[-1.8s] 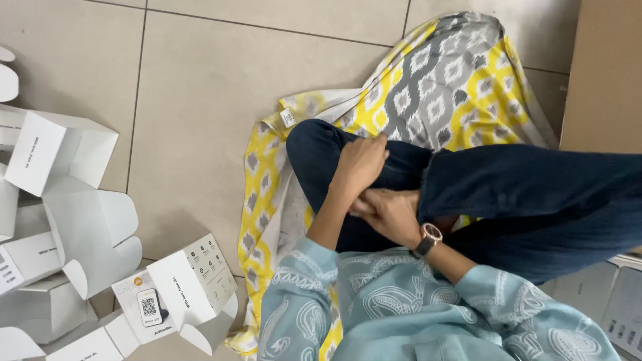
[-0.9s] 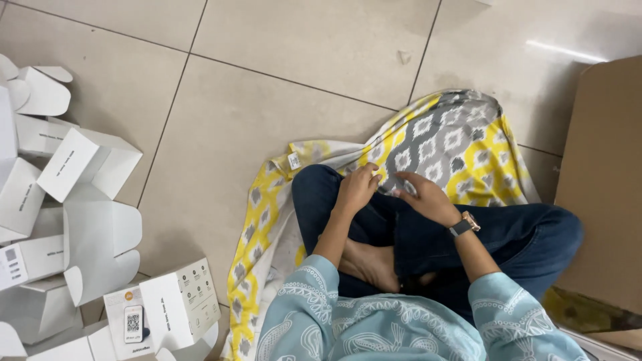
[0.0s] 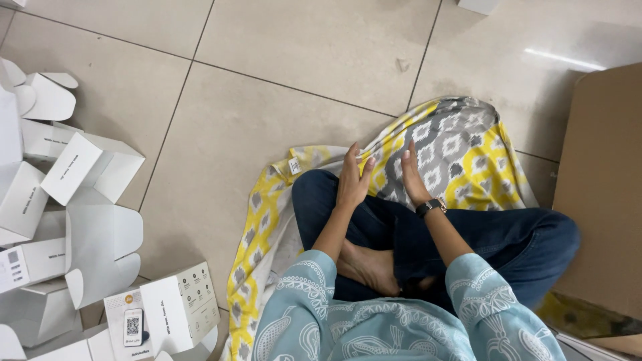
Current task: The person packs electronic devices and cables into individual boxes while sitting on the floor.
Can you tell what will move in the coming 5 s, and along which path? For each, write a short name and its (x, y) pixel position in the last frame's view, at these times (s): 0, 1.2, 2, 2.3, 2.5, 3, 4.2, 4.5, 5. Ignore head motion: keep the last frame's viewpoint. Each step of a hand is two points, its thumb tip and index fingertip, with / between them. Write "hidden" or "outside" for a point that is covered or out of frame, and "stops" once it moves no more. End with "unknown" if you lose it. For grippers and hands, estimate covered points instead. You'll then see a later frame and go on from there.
white product box with QR code: hidden (396, 108) (444, 162) (440, 170) (425, 175) (418, 169) (423, 167) stops
left hand: (373, 160)/(355, 144) (390, 139)/(361, 121) (405, 116)/(399, 96) (389, 171)/(385, 168) (382, 167)/(361, 144) (387, 173)/(383, 161) (393, 179)/(388, 182) (393, 175)/(389, 182) (405, 191)/(387, 182)
right hand: (406, 152)/(412, 141) (417, 134)/(452, 132) (373, 214)/(393, 190) (446, 185)/(464, 173) (452, 179)/(476, 175) (435, 185)/(432, 190) (430, 187)/(440, 191) (431, 184)/(437, 190) (435, 185)/(425, 184)

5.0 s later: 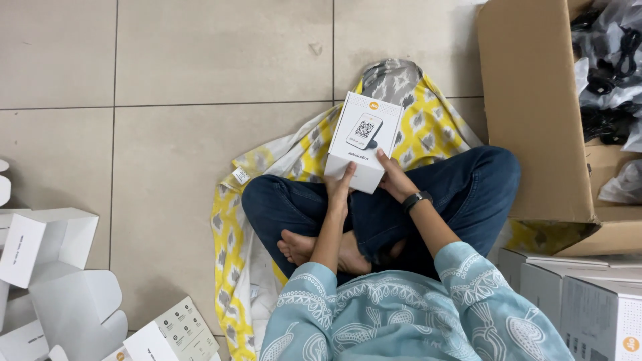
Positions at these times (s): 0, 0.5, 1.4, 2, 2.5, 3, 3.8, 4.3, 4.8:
left hand: (355, 166)/(340, 163) (354, 175)/(369, 180) (362, 169)/(373, 163) (357, 154)/(357, 116) (363, 161)/(362, 160) (357, 162)/(357, 162) (434, 137)/(447, 120) (547, 193)/(558, 169) (554, 191)/(564, 166)
right hand: (379, 151)/(374, 153) (415, 142)/(383, 144) (376, 180)/(359, 177) (352, 187)/(360, 163) (355, 184)/(363, 184) (351, 185)/(359, 182) (463, 166)/(454, 158) (576, 120)/(588, 117) (515, 146)/(525, 146)

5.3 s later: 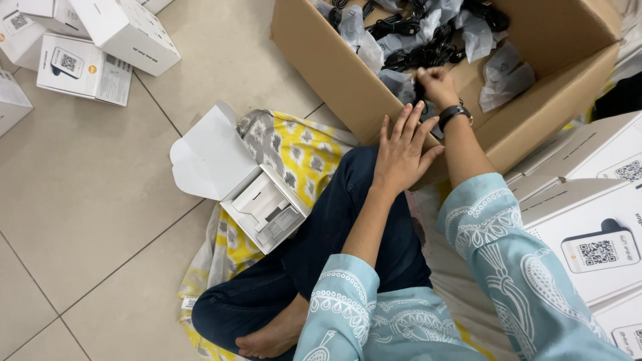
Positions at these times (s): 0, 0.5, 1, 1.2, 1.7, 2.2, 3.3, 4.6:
coiled black cable: hidden (409, 89) (442, 78) (441, 86) (300, 243) (244, 224) (247, 216) (259, 205)
power adapter in translucent bag: hidden hidden (419, 48) (436, 31) (249, 234) (267, 243) (264, 244) (250, 255)
left hand: (442, 149)/(434, 118) (443, 153)/(436, 118) (444, 154)/(435, 118) (429, 179)/(427, 136) (231, 238)/(241, 222) (243, 246)/(255, 236) (246, 244)/(253, 240) (255, 247)/(232, 254)
right hand: (412, 82)/(419, 82) (398, 62)/(384, 62) (451, 36)/(430, 37) (468, 40)/(443, 33) (268, 227)/(264, 231) (251, 235)/(237, 214) (259, 219)/(271, 212) (283, 229)/(282, 219)

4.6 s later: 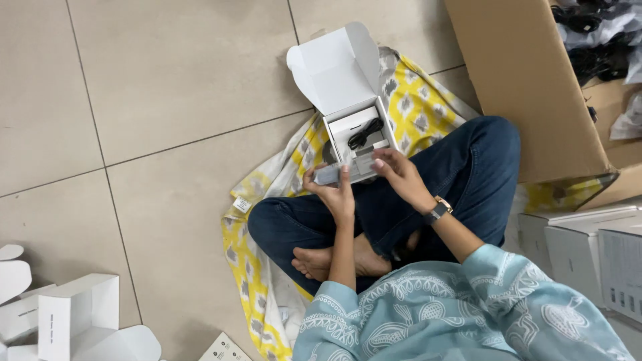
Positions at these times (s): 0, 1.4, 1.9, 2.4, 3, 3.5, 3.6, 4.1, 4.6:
white product box with QR code: (359, 138) (359, 138) (359, 138) (359, 138) (359, 135) (352, 132) stops
power adapter in translucent bag: (334, 173) (373, 147) (380, 166) (389, 176) (355, 160) (356, 150) (352, 139) (356, 130) (354, 129)
left hand: (345, 167)/(315, 167) (366, 172)/(365, 175) (391, 182)/(365, 145) (388, 199)/(386, 161) (363, 170)/(338, 148) (364, 159)/(343, 138) (362, 151)/(342, 128) (362, 144)/(352, 119) (354, 142)/(346, 122)
right hand: (378, 160)/(376, 152) (376, 174)/(387, 146) (392, 187)/(381, 170) (392, 176)/(383, 167) (381, 148)/(381, 128) (362, 151)/(368, 129) (363, 151)/(368, 127) (358, 160)/(362, 116) (357, 154)/(363, 115)

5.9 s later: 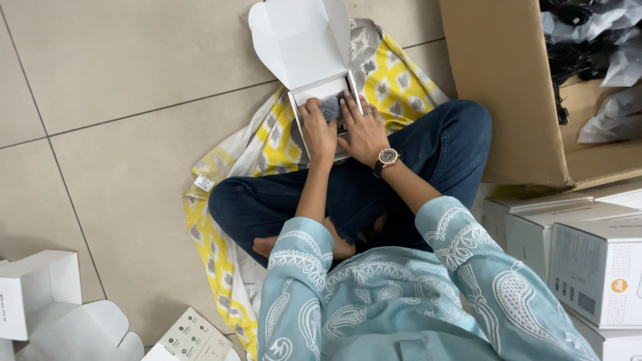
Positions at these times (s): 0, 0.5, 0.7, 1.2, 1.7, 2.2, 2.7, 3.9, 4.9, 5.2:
white product box with QR code: (327, 115) (327, 115) (327, 115) (327, 115) (327, 116) (326, 121) (326, 119) (326, 120) (330, 118) (344, 111)
left hand: (335, 121)/(317, 103) (327, 126)/(326, 126) (328, 121)/(327, 121) (328, 119)/(324, 123) (329, 116)/(321, 120) (337, 138)/(326, 111) (332, 141)/(327, 113) (334, 132)/(319, 100) (304, 84)/(273, 67) (331, 142)/(314, 127)
right hand: (336, 140)/(344, 99) (340, 131)/(339, 100) (339, 133)/(335, 104) (338, 131)/(335, 103) (339, 132)/(357, 92) (348, 136)/(357, 97) (350, 124)/(367, 91) (339, 136)/(355, 98) (343, 136)/(357, 102) (362, 125)/(367, 108)

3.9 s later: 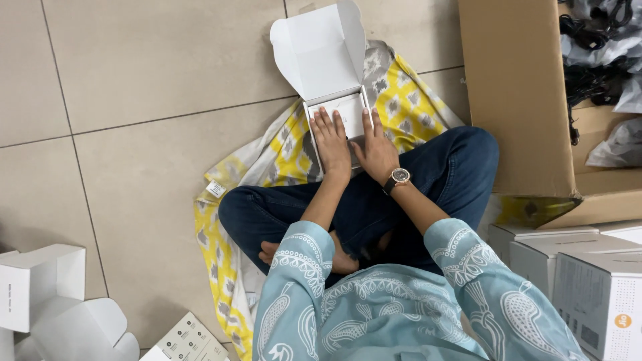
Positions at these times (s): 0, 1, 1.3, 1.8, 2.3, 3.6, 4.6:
white product box with QR code: (340, 130) (345, 129) (358, 124) (356, 127) (348, 137) stops
left hand: (348, 143)/(335, 111) (322, 95)/(295, 77) (345, 150)/(329, 135) (346, 157)/(327, 135) (323, 187)/(321, 189) (360, 175)/(332, 154) (356, 172)/(324, 152)
right hand: (352, 146)/(370, 110) (356, 145)/(371, 115) (375, 138)/(380, 122) (374, 141)/(375, 133) (394, 207)/(376, 190) (365, 139)/(380, 143) (360, 161)/(369, 141)

